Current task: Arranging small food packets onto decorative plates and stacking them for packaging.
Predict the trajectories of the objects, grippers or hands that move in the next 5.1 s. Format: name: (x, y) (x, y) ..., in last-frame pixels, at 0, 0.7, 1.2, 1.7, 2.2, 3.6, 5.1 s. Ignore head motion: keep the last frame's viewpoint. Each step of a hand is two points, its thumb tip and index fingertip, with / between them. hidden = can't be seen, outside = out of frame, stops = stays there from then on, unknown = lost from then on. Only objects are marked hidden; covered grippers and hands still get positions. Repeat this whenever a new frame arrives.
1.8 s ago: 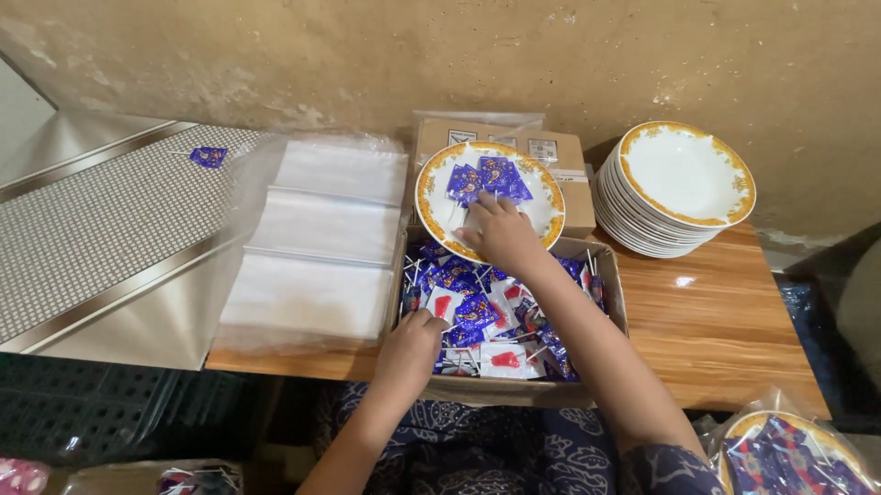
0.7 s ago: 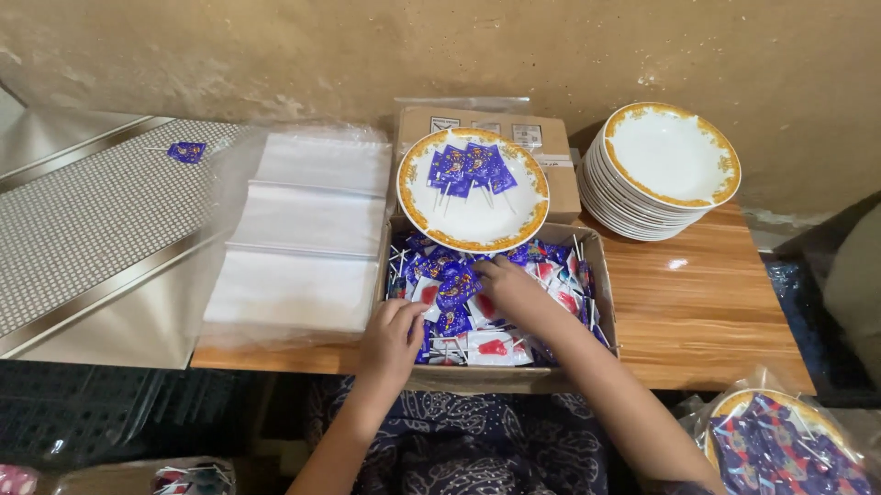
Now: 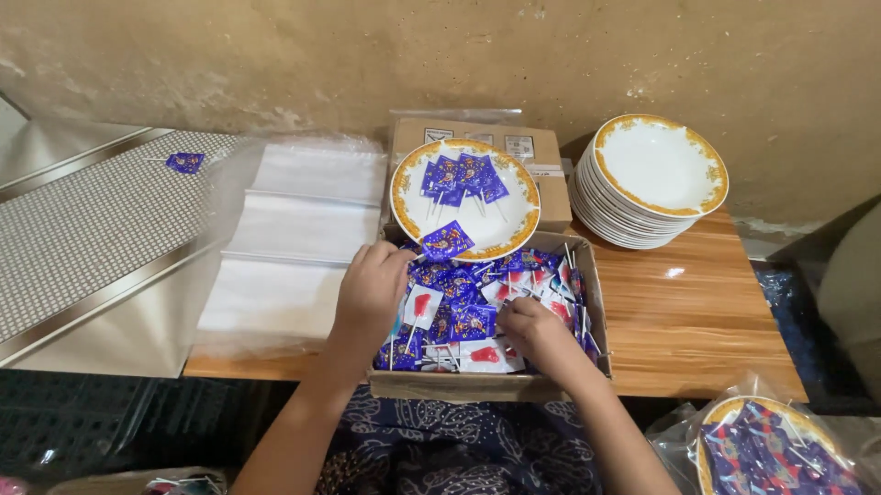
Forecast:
purple wrapped lollipop: (446, 242) (444, 192) stops
purple wrapped lollipop: (472, 323) (482, 316) (489, 307) (519, 285) (530, 282) (489, 173) (490, 174)
purple wrapped lollipop: hidden hidden hidden (411, 277) (418, 281) (419, 281) (457, 296)
left hand: (404, 261)/(413, 259) (414, 213)/(421, 204) (428, 198)/(428, 183) (429, 316)/(415, 314) (420, 322)/(416, 325) (428, 325)/(428, 322) (429, 315)/(432, 311)
right hand: (503, 331)/(502, 333) (502, 329)/(499, 325) (506, 323)/(503, 320) (534, 304)/(532, 299) (546, 297)/(544, 291) (506, 204)/(517, 199) (522, 300)/(523, 301)

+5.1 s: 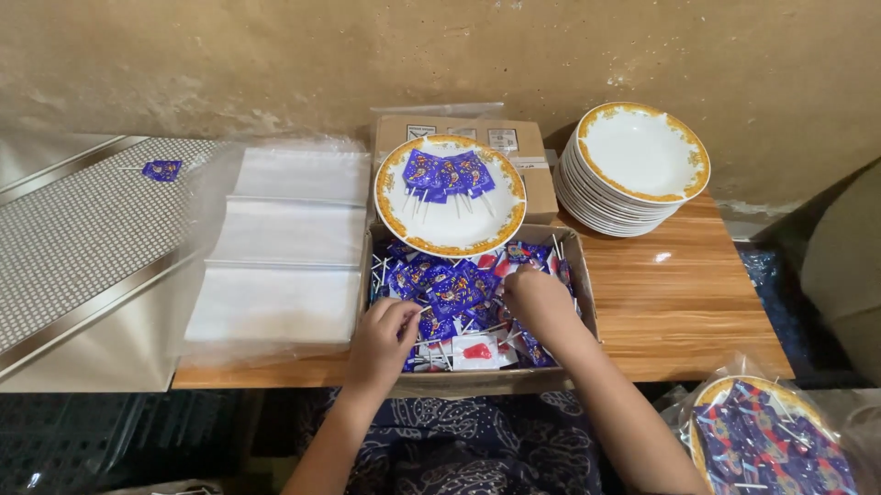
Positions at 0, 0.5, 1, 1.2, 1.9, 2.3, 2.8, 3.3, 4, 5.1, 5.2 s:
purple wrapped lollipop: (445, 296) (441, 281) (434, 237) (435, 210) (437, 187) (444, 218) (434, 184) stops
purple wrapped lollipop: (485, 282) (497, 245) (476, 193) (472, 186) (464, 168) (464, 171) (461, 174) (458, 182) stops
purple wrapped lollipop: hidden hidden hidden hidden hidden hidden hidden hidden (456, 289) (490, 277) (490, 267)
left hand: (417, 316)/(420, 312) (410, 303)/(414, 298) (396, 255)/(396, 252) (401, 230)/(404, 227) (410, 212)/(410, 211) (416, 237)/(415, 236) (418, 194)/(414, 187) (437, 208)/(424, 191) (420, 322)/(421, 314) (451, 349)/(446, 344) (441, 340)/(439, 330)
right hand: (510, 296)/(512, 297) (536, 256)/(537, 253) (510, 208)/(511, 213) (494, 203)/(501, 205) (472, 195)/(479, 189) (470, 191)/(474, 190) (470, 195)/(475, 194) (504, 221)/(507, 216) (476, 313)/(473, 313) (531, 286)/(533, 283) (527, 275)/(529, 272)

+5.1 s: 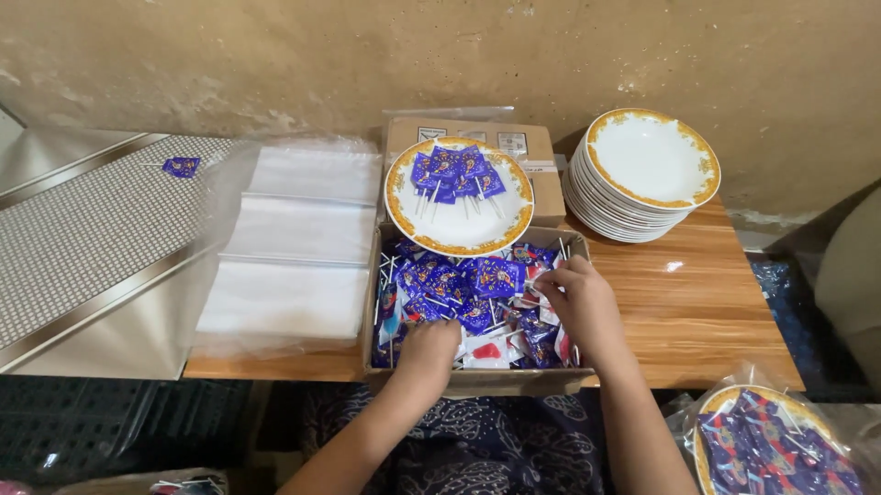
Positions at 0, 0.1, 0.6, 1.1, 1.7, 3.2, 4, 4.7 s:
purple wrapped lollipop: (497, 278) (497, 267) (478, 213) (484, 186) (478, 189) (468, 187) stops
purple wrapped lollipop: (472, 315) (474, 318) (460, 304) (439, 215) (425, 177) (427, 170) stops
purple wrapped lollipop: hidden hidden hidden hidden hidden (478, 284) (473, 298) (485, 235)
purple wrapped lollipop: hidden hidden hidden hidden hidden (438, 283) (434, 308) (433, 291)
left hand: (457, 348)/(452, 343) (446, 339)/(445, 330) (420, 316)/(425, 318) (405, 242)/(407, 236) (409, 203)/(402, 191) (427, 308)/(424, 304) (431, 335)/(432, 335) (418, 320)/(418, 320)
right hand: (538, 287)/(539, 285) (533, 276)/(536, 273) (510, 232)/(512, 231) (506, 210)/(510, 213) (496, 217)/(500, 219) (496, 302)/(500, 301) (503, 319)/(507, 318) (524, 250)/(524, 250)

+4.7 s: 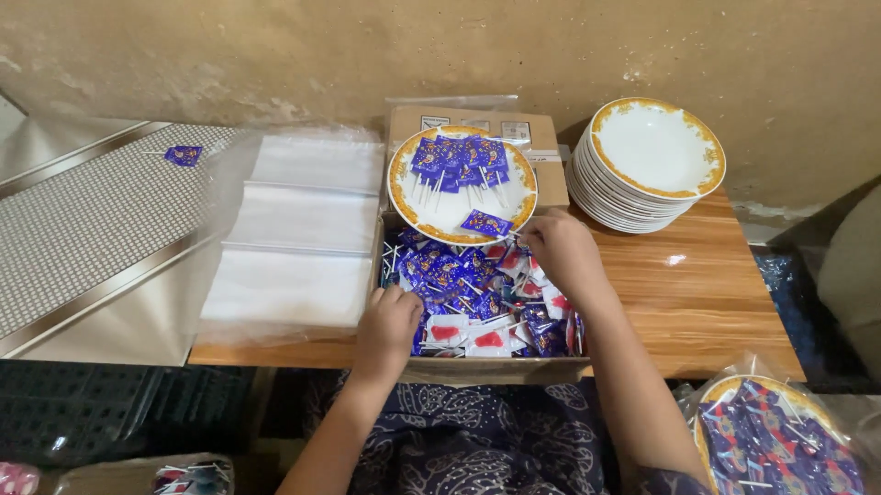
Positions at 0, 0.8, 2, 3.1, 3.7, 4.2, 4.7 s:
purple wrapped lollipop: (486, 224) (485, 158) (493, 155) stops
purple wrapped lollipop: (434, 279) (425, 275) (452, 220) (436, 154) stops
left hand: (418, 309)/(418, 309) (413, 310)/(415, 306) (421, 230)/(425, 227) (432, 186)/(422, 170) (427, 273)/(426, 267) (436, 314)/(435, 302) (453, 282)/(467, 281)
right hand: (525, 240)/(525, 239) (481, 181)/(484, 184) (483, 215)/(493, 210) (481, 217)/(502, 192) (492, 227)/(491, 221) (483, 313)/(479, 297) (502, 288)/(511, 289)

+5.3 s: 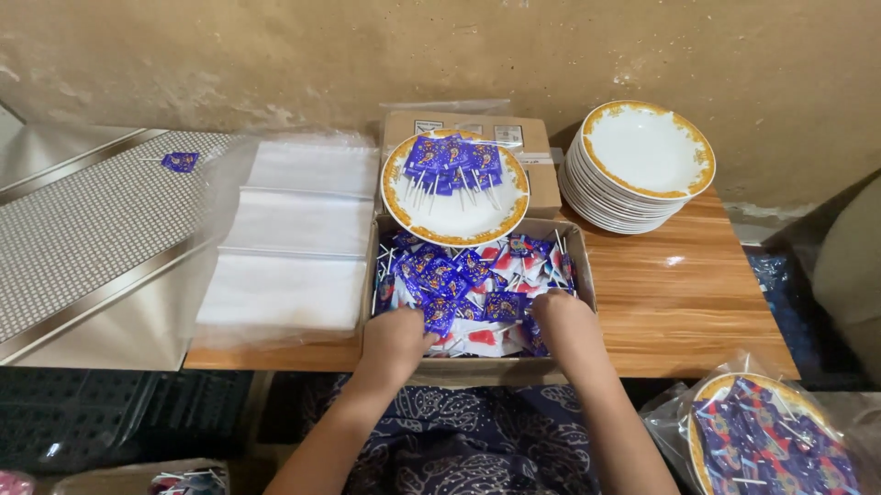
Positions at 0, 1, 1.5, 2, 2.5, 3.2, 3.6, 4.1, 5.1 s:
purple wrapped lollipop: (505, 307) (487, 196) (485, 165) (486, 157) stops
purple wrapped lollipop: (438, 313) (442, 309) (441, 307) (442, 308) (451, 308) (451, 303) (437, 286) (441, 219) (427, 150)
left hand: (437, 338)/(417, 337) (409, 317)/(415, 314) (413, 321)/(414, 321) (409, 324)/(412, 323) (416, 322)/(416, 321) (418, 318)/(419, 315) (407, 308)/(407, 303) (408, 235)/(408, 232) (443, 182)/(430, 164)
right hand: (541, 312)/(537, 316) (512, 216)/(513, 215) (497, 196)/(504, 187) (500, 196)/(505, 188) (528, 269)/(531, 269) (502, 292)/(487, 268) (479, 285)/(467, 282) (471, 286)/(465, 283) (468, 290)/(472, 286)

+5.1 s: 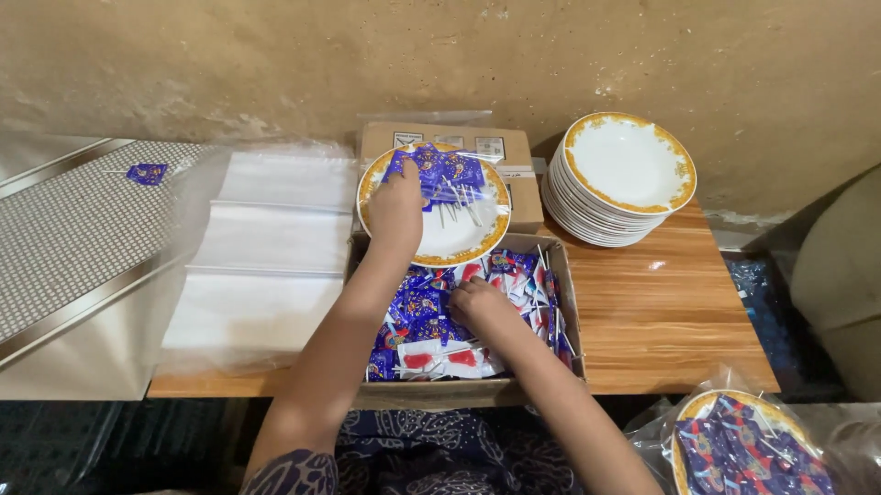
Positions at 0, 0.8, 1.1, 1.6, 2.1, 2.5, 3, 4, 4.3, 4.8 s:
purple wrapped lollipop: hidden (409, 305) (391, 303) (376, 299) (387, 300) (388, 300) (403, 273) (443, 226) (446, 227) (437, 229)
purple wrapped lollipop: hidden hidden (429, 337) (492, 289) (471, 235) (460, 228) stops
left hand: (422, 199)/(408, 181) (402, 310)/(404, 302) (385, 305)/(384, 299) (373, 302)/(373, 297) (387, 306)/(388, 298) (387, 308)/(390, 300) (404, 269)/(404, 260) (436, 234)/(442, 233) (444, 239)/(442, 238) (400, 278)/(412, 271)
right hand: (450, 310)/(453, 305) (445, 309)/(437, 300) (437, 364)/(419, 320) (488, 293)/(480, 290) (479, 249)/(480, 246) (472, 239)/(470, 236) (454, 245)/(460, 238) (454, 240)/(458, 231) (455, 242)/(460, 233) (469, 241)/(464, 237)

